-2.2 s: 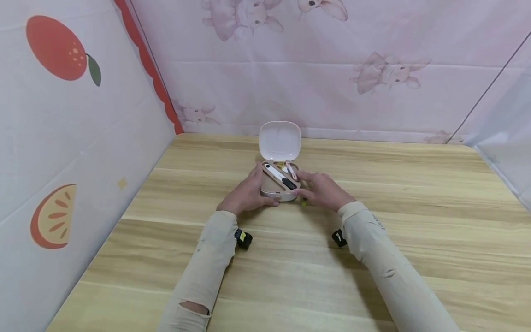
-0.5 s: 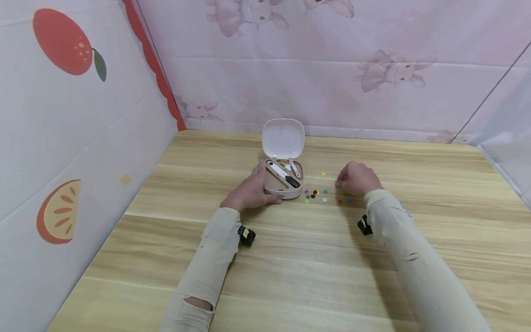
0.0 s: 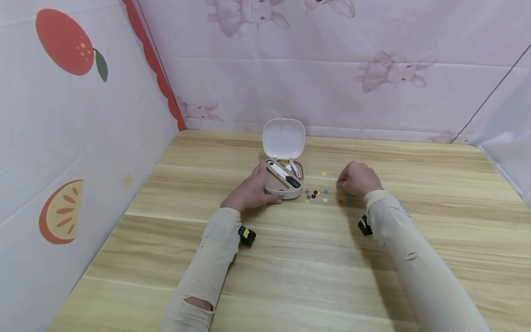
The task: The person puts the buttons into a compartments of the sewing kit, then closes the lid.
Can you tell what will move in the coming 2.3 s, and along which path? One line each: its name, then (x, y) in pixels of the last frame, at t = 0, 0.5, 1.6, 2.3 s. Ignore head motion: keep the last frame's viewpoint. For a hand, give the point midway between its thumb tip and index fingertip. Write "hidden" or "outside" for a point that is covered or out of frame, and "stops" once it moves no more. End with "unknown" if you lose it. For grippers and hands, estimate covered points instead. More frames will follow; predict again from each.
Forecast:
dark purple button: hidden hidden (339, 186) (323, 178)
right hand: (335, 186) (336, 185) (337, 186) (324, 177)

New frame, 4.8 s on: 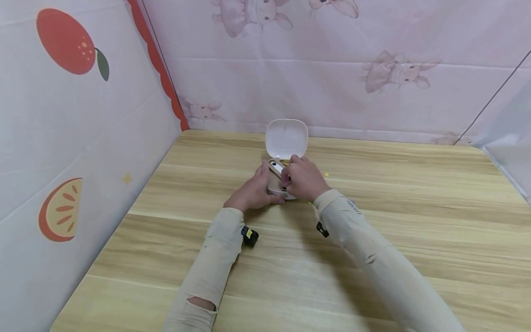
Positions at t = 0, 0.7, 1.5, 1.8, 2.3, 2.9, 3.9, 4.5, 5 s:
right hand: (284, 184) (284, 185) (284, 186) (288, 180) (312, 173) (325, 181) (327, 192) stops

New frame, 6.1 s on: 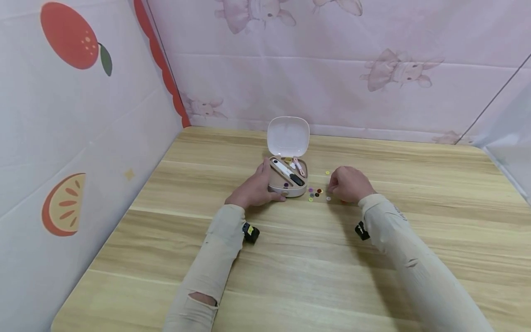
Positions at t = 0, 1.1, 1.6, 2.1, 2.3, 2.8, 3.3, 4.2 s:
teal button: hidden (323, 183) (311, 180) (301, 177) (296, 177) (286, 180) hidden hidden
right hand: (332, 190) (325, 181) (313, 178) (303, 177) (297, 178) (286, 180) (279, 182) (281, 181)

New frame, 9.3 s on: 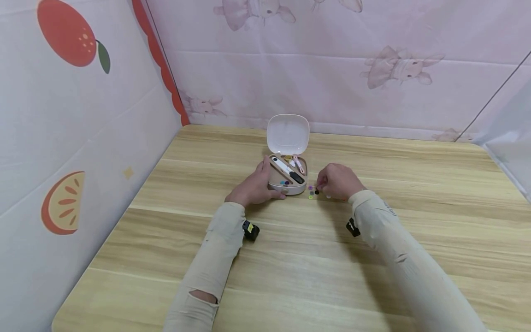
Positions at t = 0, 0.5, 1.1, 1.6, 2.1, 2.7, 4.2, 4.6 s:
dark red button: hidden hidden hidden (318, 186) (316, 180) (304, 174) hidden hidden
right hand: (317, 189) (317, 189) (320, 189) (319, 185) (317, 179) (305, 174) (277, 179) (278, 179)

